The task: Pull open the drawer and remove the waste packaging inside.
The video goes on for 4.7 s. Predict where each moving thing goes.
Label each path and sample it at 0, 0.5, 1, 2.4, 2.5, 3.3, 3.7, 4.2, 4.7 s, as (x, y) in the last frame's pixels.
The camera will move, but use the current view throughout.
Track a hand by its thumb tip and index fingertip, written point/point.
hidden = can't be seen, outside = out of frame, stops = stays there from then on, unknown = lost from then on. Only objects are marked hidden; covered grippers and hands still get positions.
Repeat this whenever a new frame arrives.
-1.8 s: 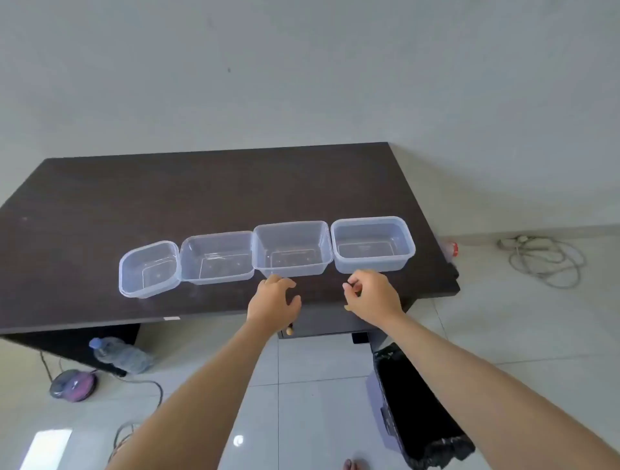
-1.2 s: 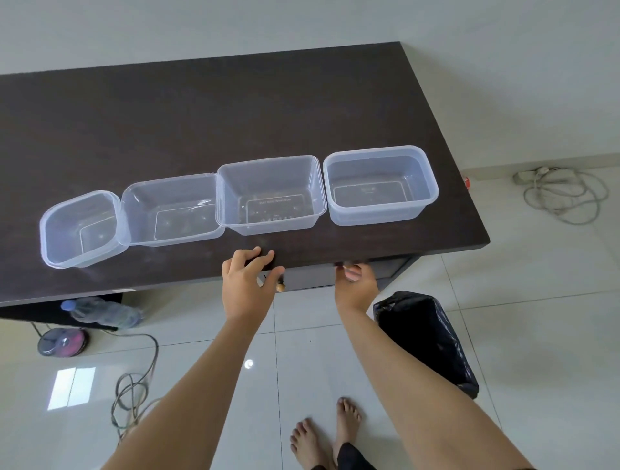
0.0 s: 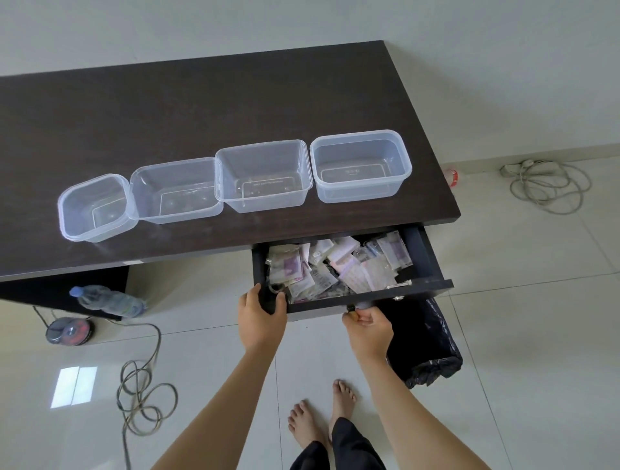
black desk drawer: (351, 274) (350, 290) stops
clear plastic wrappers: (294, 274) (294, 274) (294, 274) (309, 295) (308, 293) (449, 275) (517, 322) (442, 339) (409, 332)
clear and purple wrappers: (390, 252) (390, 252) (390, 252) (385, 281) (387, 277) (497, 270) (544, 313) (464, 338) (427, 330)
left hand: (280, 292)/(258, 283) (280, 335)/(259, 320) (310, 321)/(283, 296) (299, 302)/(307, 287) (296, 302)/(305, 286) (440, 280)/(439, 262) (512, 326)/(508, 308) (437, 344)/(430, 329) (421, 346)/(396, 326)
right hand: (348, 315)/(353, 315) (353, 356)/(358, 355) (375, 330)/(388, 325) (375, 290)/(378, 287) (376, 285)/(377, 282) (499, 273)/(500, 272) (540, 307)/(546, 307) (458, 333)/(455, 329) (421, 332)/(432, 313)

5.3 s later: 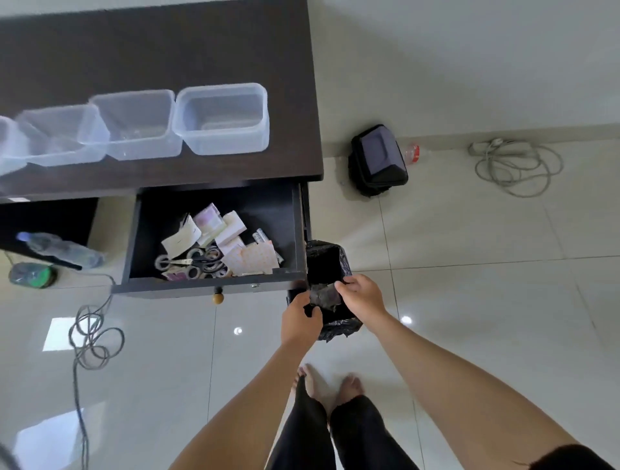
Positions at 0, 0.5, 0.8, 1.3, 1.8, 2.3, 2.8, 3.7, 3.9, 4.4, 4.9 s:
purple-labelled plastic packet: (208, 221) (208, 221) (208, 221) (208, 221) (217, 225) (225, 241) (242, 227) (351, 215) (374, 230) (358, 277) (324, 277)
white and purple packaging: (177, 274) (177, 274) (177, 274) (177, 274) (177, 274) (196, 272) (182, 260) (311, 222) (350, 237) (338, 288) (315, 288)
left hand: (314, 306)/(307, 290) (223, 272)/(222, 259) (176, 253)/(163, 234) (181, 285)/(193, 233) (194, 277)/(199, 245) (193, 280)/(205, 270) (190, 268)/(185, 272) (311, 229)/(312, 233) (352, 243)/(351, 244) (338, 295)/(334, 289) (321, 293)/(313, 288)
right hand: (337, 282)/(342, 280) (256, 245)/(260, 246) (207, 242)/(214, 234) (201, 249)/(200, 220) (218, 235)/(220, 237) (227, 246)/(232, 244) (248, 228)/(255, 232) (356, 218)/(365, 223) (379, 237)/(387, 234) (364, 276)/(363, 269) (342, 289)/(345, 276)

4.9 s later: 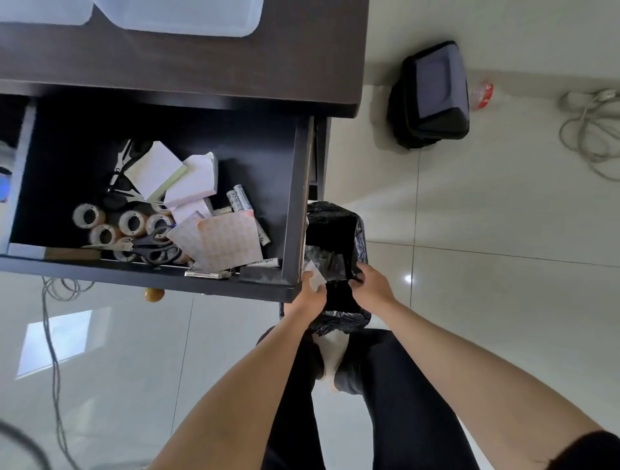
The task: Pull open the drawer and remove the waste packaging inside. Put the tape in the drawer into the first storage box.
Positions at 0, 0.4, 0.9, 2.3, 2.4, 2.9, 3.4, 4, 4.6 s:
pair of tape rolls: (95, 226) (95, 226) (95, 226) hidden hidden (118, 231) (87, 218) outside outside
pair of tape rolls: (145, 224) (145, 224) (145, 224) (159, 224) (163, 225) (158, 224) (132, 218) outside outside
left hand: (322, 284)/(312, 272) (334, 299)/(326, 284) (320, 312)/(326, 295) (88, 227)/(98, 213) (90, 225)/(101, 210) (88, 223)/(95, 210) (47, 206)/(65, 194) outside outside
right hand: (351, 281)/(358, 262) (357, 293)/(357, 281) (340, 261)/(330, 262) (162, 214)/(158, 204) (164, 214)/(160, 201) (151, 210)/(152, 208) (124, 212)/(122, 206) outside outside

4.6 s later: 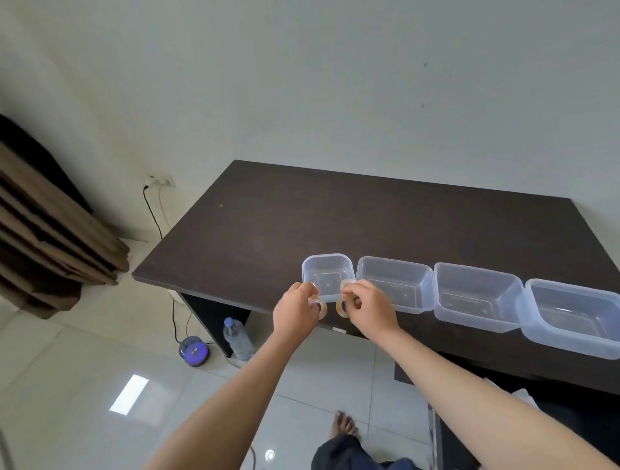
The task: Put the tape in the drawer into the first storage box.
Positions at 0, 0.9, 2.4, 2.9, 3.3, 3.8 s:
pair of tape rolls: (319, 307) (323, 271) stops
pair of tape rolls: (345, 299) (338, 280) stops
left hand: (314, 301)/(315, 293) (319, 270)/(324, 262) (495, 467)/(487, 448) (476, 466)/(483, 467) (474, 447)/(484, 445) (481, 445)/(481, 440)
right hand: (349, 300)/(341, 292) (341, 273)/(335, 271) outside/(525, 463) outside outside outside

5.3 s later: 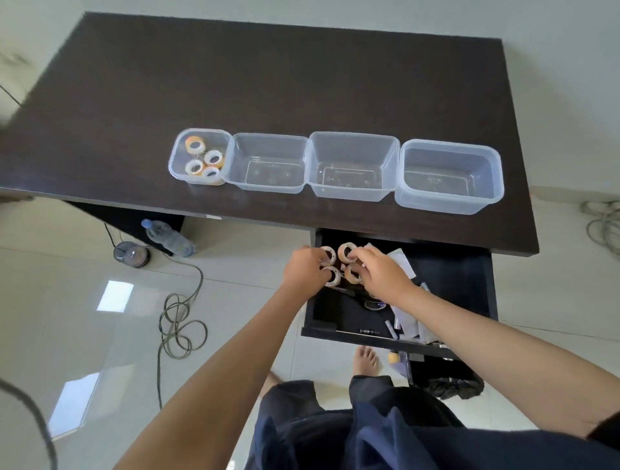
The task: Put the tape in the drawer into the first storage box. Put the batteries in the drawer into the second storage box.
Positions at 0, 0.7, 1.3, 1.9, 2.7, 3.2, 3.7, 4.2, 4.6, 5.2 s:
pair of tape rolls: (329, 266) (174, 183) (197, 154) (198, 159) stops
pair of tape rolls: (350, 263) (195, 182) (212, 160) stops
patterned note pad: (438, 312) (438, 312) (438, 312) (438, 312) (438, 312) (426, 321) (424, 327) (430, 309) (424, 265) (432, 260)
pink note pad: hidden hidden hidden hidden hidden (401, 292) (410, 298) (397, 283) (372, 259) (369, 265)
small pale note pad: hidden hidden hidden hidden hidden (431, 305) (431, 305) (431, 305) (431, 305) (416, 295)
left hand: (323, 268)/(326, 257) (159, 188)/(169, 177) (188, 152)/(197, 143) (174, 179)/(175, 167) (321, 280)/(323, 266) (391, 300)/(388, 281) (415, 314)/(403, 288) (398, 295)/(389, 275) (369, 262)/(354, 244) (370, 290)/(347, 261)
right hand: (355, 266)/(349, 259) (195, 186)/(194, 177) (210, 153)/(216, 153) (206, 176)/(206, 168) (355, 298)/(351, 290) (422, 331)/(419, 289) (439, 331)/(429, 319) (427, 314)/(437, 304) (432, 271)/(432, 261) (399, 301)/(405, 286)

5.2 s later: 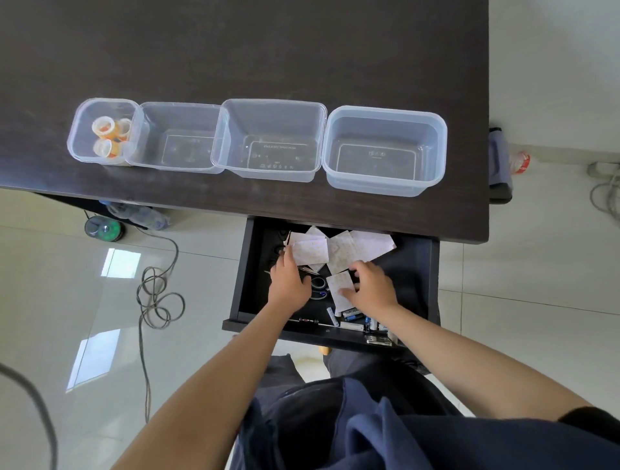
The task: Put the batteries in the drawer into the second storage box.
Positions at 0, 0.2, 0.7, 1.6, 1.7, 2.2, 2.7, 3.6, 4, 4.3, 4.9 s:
small pale note pad: (341, 291) (339, 291) (348, 252) (350, 251) (350, 251) (350, 251) (350, 251) (350, 251) hidden hidden hidden
small bunch of batteries: (348, 313) (348, 313) (348, 313) (338, 315) (339, 315) (336, 315) (331, 322) (311, 291) (241, 241) (140, 174) (161, 147)
handful of batteries: (376, 308) (376, 308) (376, 308) (354, 313) (354, 313) (352, 312) (350, 316) (360, 287) (282, 233) (173, 163) (168, 133)
left hand: (309, 278)/(287, 245) (308, 296)/(285, 253) (300, 277)/(278, 244) (338, 320)/(336, 301) (340, 323)/(338, 308) (340, 327)/(338, 316) (337, 328)/(330, 323) (321, 294)/(313, 293) (252, 246)/(248, 245) (159, 182)/(153, 182) (160, 138)/(176, 142)
right hand: (340, 289)/(350, 272) (335, 293)/(346, 272) (358, 254)/(366, 239) (352, 321)/(353, 303) (351, 322)/(352, 307) (346, 331)/(348, 315) (351, 330)/(345, 315) (357, 294)/(353, 290) (279, 240)/(275, 231) (176, 170)/(171, 162) (186, 141)/(176, 140)

